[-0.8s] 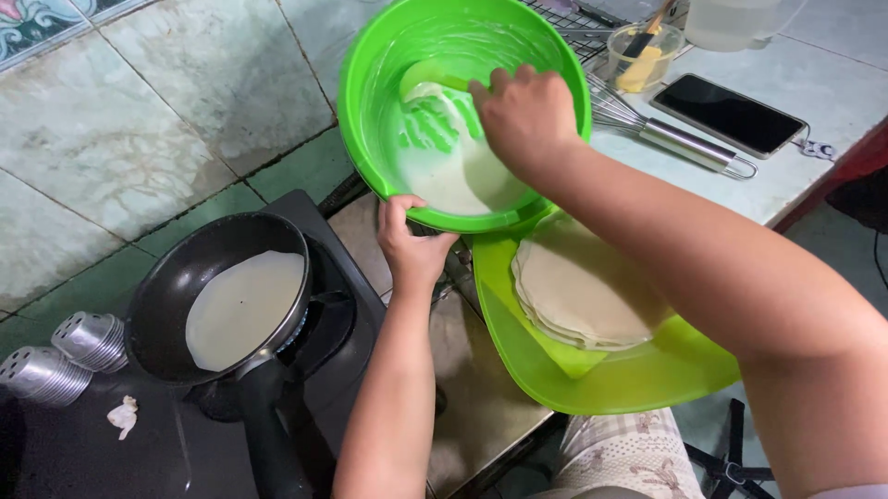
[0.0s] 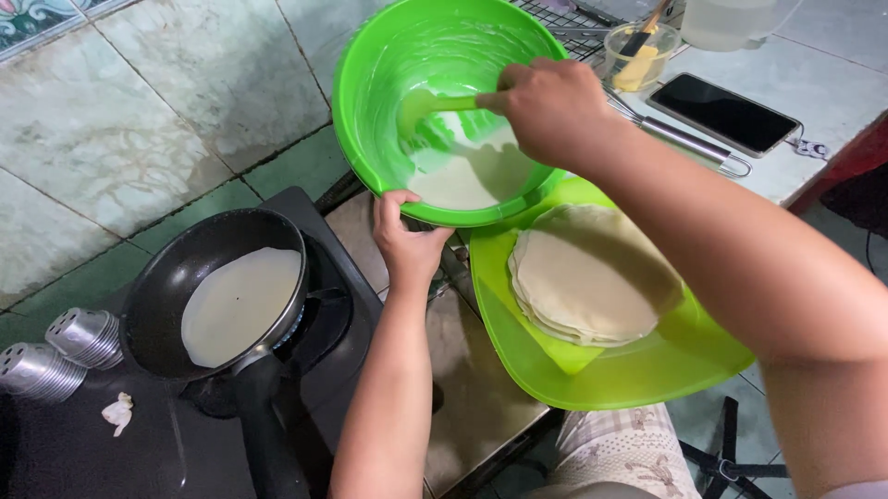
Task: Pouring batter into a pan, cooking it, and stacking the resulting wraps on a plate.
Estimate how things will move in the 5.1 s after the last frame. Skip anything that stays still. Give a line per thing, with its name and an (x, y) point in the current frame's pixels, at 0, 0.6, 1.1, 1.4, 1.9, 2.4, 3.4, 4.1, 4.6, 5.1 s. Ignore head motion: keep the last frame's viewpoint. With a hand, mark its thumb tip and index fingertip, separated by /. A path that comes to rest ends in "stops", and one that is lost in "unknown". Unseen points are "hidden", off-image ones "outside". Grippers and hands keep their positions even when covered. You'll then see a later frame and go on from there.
light green plastic ladle: (447, 104) (469, 132) (444, 106) (471, 95) (474, 98) (500, 81) (504, 131) (509, 85) (525, 150) (505, 132)
right hand: (524, 116)/(481, 107) (554, 133)/(507, 135) (511, 121)/(472, 106) (566, 116)/(515, 104) (541, 112)/(509, 106) (561, 89)/(561, 85) (577, 94)/(547, 100) (572, 80)/(568, 82) (568, 134)/(574, 117) (575, 118)/(560, 107)

